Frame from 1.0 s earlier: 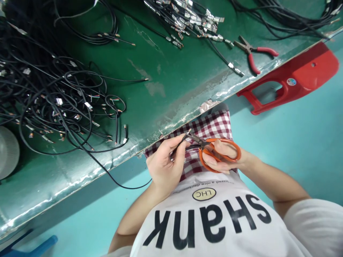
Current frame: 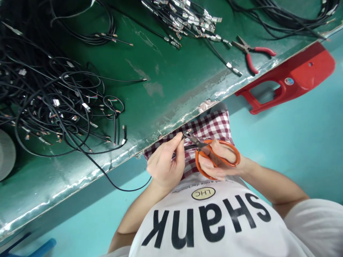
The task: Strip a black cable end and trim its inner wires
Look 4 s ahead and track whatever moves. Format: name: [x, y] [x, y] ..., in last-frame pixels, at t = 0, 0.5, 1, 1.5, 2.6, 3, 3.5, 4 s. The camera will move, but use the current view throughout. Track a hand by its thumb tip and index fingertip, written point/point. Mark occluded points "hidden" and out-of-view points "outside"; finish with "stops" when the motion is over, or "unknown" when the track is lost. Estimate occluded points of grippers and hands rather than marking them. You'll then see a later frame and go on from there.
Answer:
orange-handled scissors: [210, 153] [209, 153] [223, 143] [217, 125] [198, 169] [175, 204] [141, 202] [131, 192]
black cable: [129, 191] [129, 190] [126, 191] [123, 193] [78, 242] outside outside outside
left hand: [181, 143]/[182, 135] [180, 142]/[182, 134] [183, 142]/[182, 133] [186, 146]/[187, 140] [170, 180]/[167, 179] [144, 218]/[146, 212] [124, 222]/[131, 215] [121, 216]/[129, 203]
right hand: [213, 137]/[211, 169] [211, 139]/[212, 168] [225, 137]/[213, 159] [194, 137]/[206, 132] [195, 163]/[211, 181] [165, 212]/[190, 209] [132, 224]/[143, 204] [124, 210]/[131, 200]

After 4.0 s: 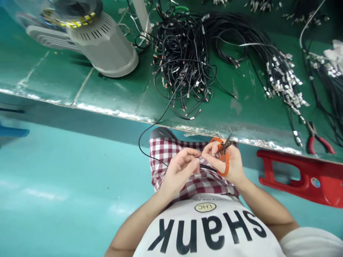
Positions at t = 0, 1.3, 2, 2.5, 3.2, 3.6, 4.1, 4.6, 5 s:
orange-handled scissors: [222, 151] [224, 148] [222, 149] [211, 158] [217, 166] [218, 165] [218, 164] [223, 164] [217, 165]
black cable: [139, 143] [159, 140] [158, 142] [150, 138] [164, 139] stops
left hand: [199, 159]/[200, 156] [201, 156]/[201, 158] [202, 158]/[199, 160] [200, 158]/[198, 156] [199, 155]/[203, 149] [199, 155]/[202, 149] [199, 156]/[202, 149] [199, 155]/[201, 148] [201, 156]/[200, 147]
right hand: [203, 158]/[214, 156] [207, 154]/[214, 153] [205, 159]/[212, 153] [203, 158]/[209, 157] [218, 156]/[219, 182] [219, 154]/[220, 180] [219, 159]/[220, 179] [227, 157]/[221, 180] [218, 158]/[216, 181]

